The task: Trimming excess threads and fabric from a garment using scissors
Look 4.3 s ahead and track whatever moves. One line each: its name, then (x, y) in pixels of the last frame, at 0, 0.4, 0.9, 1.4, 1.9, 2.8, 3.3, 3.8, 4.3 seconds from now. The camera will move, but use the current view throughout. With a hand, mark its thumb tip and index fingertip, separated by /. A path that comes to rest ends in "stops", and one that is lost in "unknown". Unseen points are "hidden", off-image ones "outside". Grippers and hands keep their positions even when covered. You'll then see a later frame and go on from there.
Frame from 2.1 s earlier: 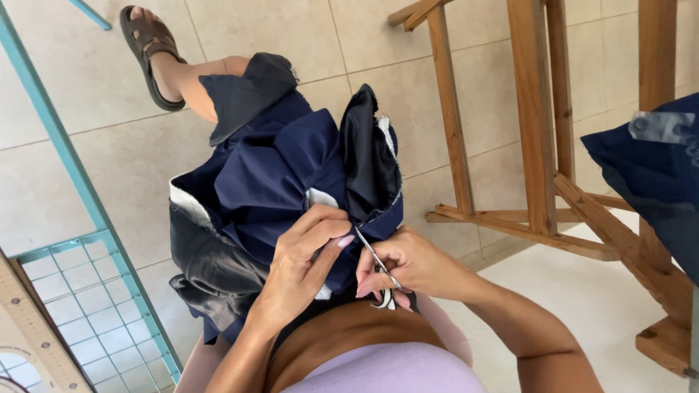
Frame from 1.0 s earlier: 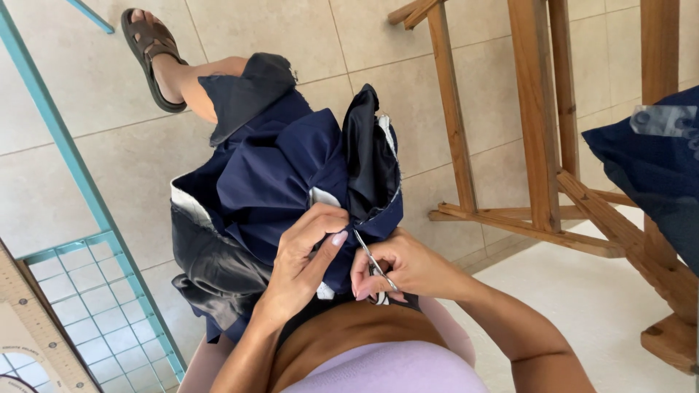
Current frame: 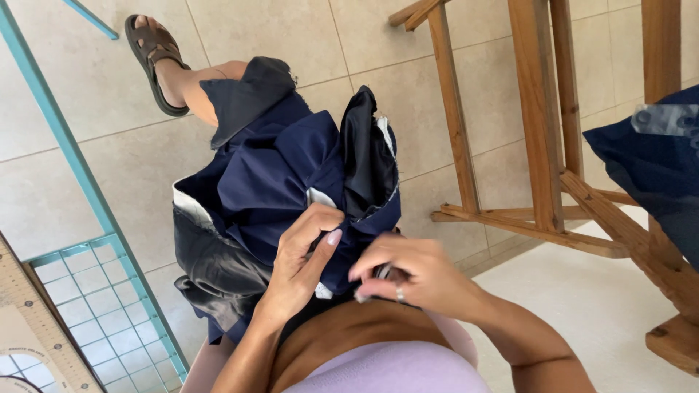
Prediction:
small metal scissors: (391, 279) (410, 227) (403, 246) (365, 281) (362, 253) (370, 262) (367, 261) (369, 264) (370, 267)
left hand: (335, 229)/(349, 236) (324, 226)/(338, 239) (355, 239)/(342, 228) (342, 227)/(345, 230) (338, 229)/(348, 228) (336, 227)/(345, 228) stops
right hand: (352, 288)/(349, 276) (374, 212)/(375, 211) (371, 232)/(366, 231) (337, 315)/(357, 281) (335, 274)/(343, 270) (344, 295)/(349, 290) (340, 289)/(350, 285) (346, 293)/(349, 295) (350, 291)/(348, 301)

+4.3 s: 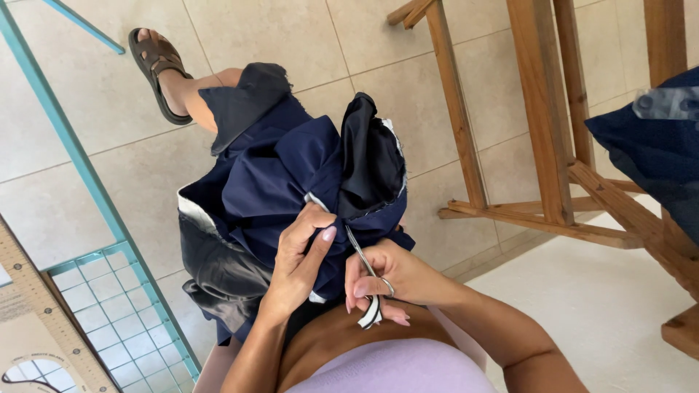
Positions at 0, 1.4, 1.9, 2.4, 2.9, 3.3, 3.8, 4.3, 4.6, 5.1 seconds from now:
navy blue garment with dark lining: (291, 192) (297, 208) (319, 204) (343, 249) (304, 198) (306, 187) (331, 242) (304, 206) (292, 205) (282, 309)
small metal scissors: (368, 265) (425, 278) (460, 224) (580, 220) (453, 147) (450, 156) (445, 171) (364, 154) (357, 180) (509, 191)
left hand: (328, 227)/(342, 233) (332, 352)/(338, 355) (337, 209)/(332, 206) (226, 306)/(242, 310) (383, 285)/(322, 243) (293, 209)/(307, 204) (254, 251)/(274, 225) (300, 200)/(280, 177) (230, 185)/(230, 181) (174, 364)/(159, 315)
right hand: (349, 290)/(348, 300) (383, 273)/(389, 262) (418, 232)/(414, 182) (510, 222)/(499, 200) (421, 135)/(427, 107) (360, 242)/(392, 196) (415, 285)/(420, 253) (321, 173)/(332, 155) (333, 230)/(317, 163) (395, 237)/(412, 172)

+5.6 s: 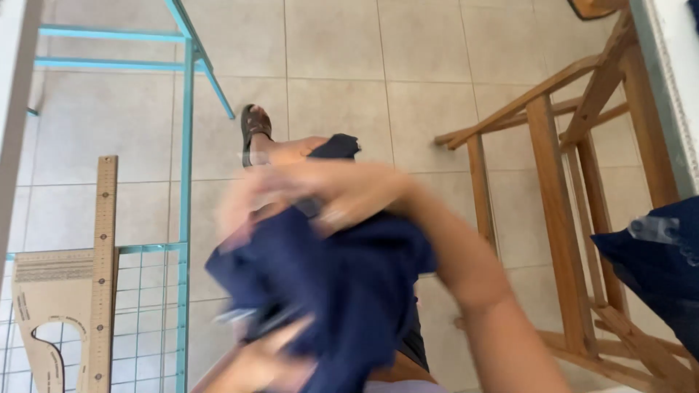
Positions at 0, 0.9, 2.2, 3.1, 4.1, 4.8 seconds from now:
navy blue garment with dark lining: (328, 278) (355, 237) (339, 229) (339, 232) (340, 231) (344, 222)
small metal scissors: (242, 314) (420, 260) (403, 307) (399, 315) (430, 293) (423, 296)
left hand: (332, 334)/(342, 296) (387, 275)/(390, 275) (366, 285)/(375, 285) (365, 291)/(378, 293) (363, 301)/(369, 292) (383, 300)/(373, 281)
right hand: (283, 241)/(243, 230) (391, 269)/(388, 261) (402, 325)/(374, 313) (384, 340)/(371, 317) (403, 282)/(394, 270) (402, 279)/(392, 280)

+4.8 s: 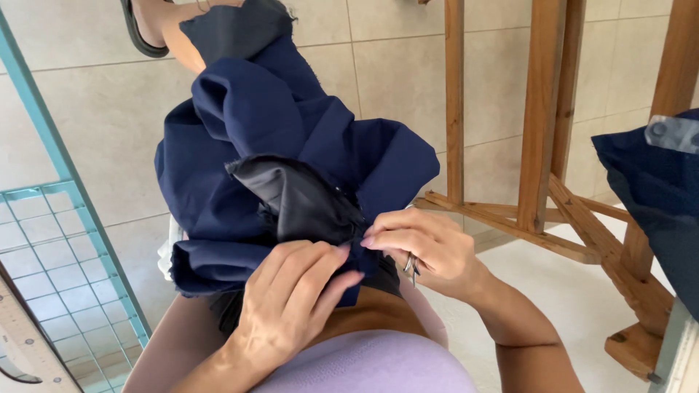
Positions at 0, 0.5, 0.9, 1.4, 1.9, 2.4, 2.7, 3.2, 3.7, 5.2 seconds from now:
small metal scissors: (412, 265) (424, 303) (383, 290) (380, 287) (384, 296) (379, 293) (385, 297) (383, 297) (388, 301) (388, 300)
left hand: (358, 273)/(342, 253) (334, 265)/(337, 261) (334, 263)/(333, 262) (337, 269)/(336, 267) (334, 267)/(334, 267) (335, 270)/(336, 270) (332, 268)/(333, 269) (335, 271)/(335, 272) (335, 275)/(335, 275) (341, 288)/(339, 283)
right hand: (382, 242)/(368, 243) (423, 357)/(369, 283) (381, 334)/(351, 301) (369, 318)/(348, 301) (372, 330)/(361, 311) (360, 326)/(362, 307) (372, 335)/(365, 314) (369, 334)/(362, 310) (379, 343)/(370, 316) (379, 336)/(374, 319)

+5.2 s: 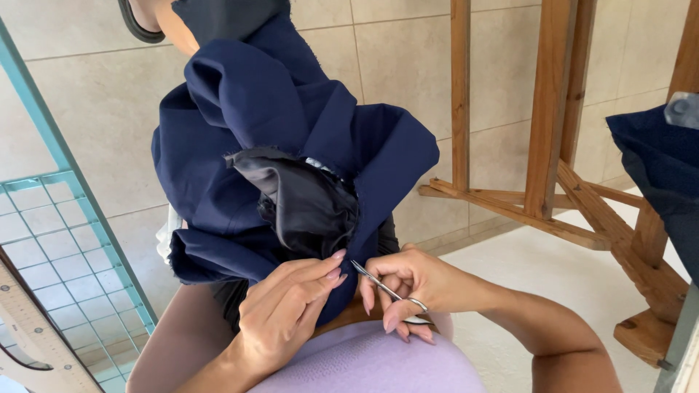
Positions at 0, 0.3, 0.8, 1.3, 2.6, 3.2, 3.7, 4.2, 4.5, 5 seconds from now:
navy blue garment with dark lining: (288, 158) (289, 158) (288, 159) (291, 160) (291, 175) (290, 181) stops
small metal scissors: (389, 291) (385, 286) (390, 292) (384, 291) (399, 310) (391, 311) stops
left hand: (340, 279)/(337, 274) (339, 284)/(337, 277) (339, 284)/(336, 279) (343, 299)/(339, 291) (344, 285)/(340, 291) (352, 299)/(349, 301) (352, 303)/(350, 304) (351, 305)/(352, 312) (353, 308)/(353, 308) (350, 306)/(355, 304)
right hand: (379, 328)/(375, 311) (369, 319)/(375, 304) (382, 329)/(376, 313) (370, 327)/(376, 311) (369, 283)/(353, 279) (393, 325)/(386, 308) (380, 343)/(403, 314) (370, 330)/(399, 318) (370, 340)/(399, 318) (372, 341)/(397, 318)

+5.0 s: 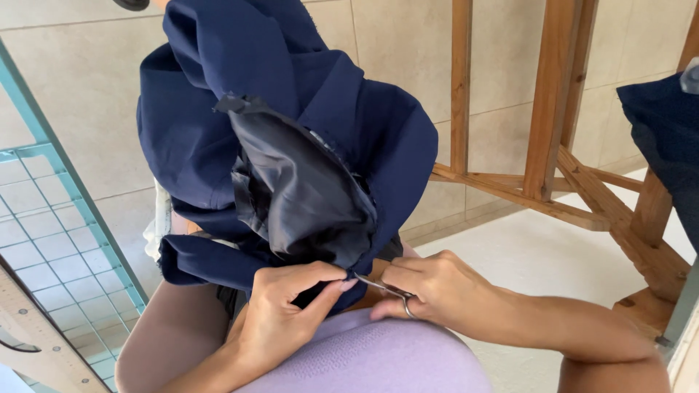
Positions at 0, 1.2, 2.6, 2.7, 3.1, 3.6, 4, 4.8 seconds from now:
navy blue garment with dark lining: (284, 151) (285, 151) (288, 152) (288, 153) (287, 153) (289, 153) (279, 141) (281, 132)
small metal scissors: (388, 289) (389, 292) (388, 293) (394, 294) (425, 292) (405, 291) (378, 259) (408, 184)
left hand: (349, 281)/(354, 278) (350, 283)/(354, 283) (353, 284)/(358, 286) (354, 283)/(353, 290) (351, 284)/(351, 287) (337, 280)/(339, 287) (318, 263)/(326, 268) (315, 236)/(301, 247)
right hand: (371, 317)/(396, 295) (371, 323)/(393, 297) (368, 319)/(391, 297) (377, 327)/(393, 300) (382, 293)/(381, 272) (385, 253)/(367, 251) (347, 242)/(355, 231) (364, 175)/(370, 175)

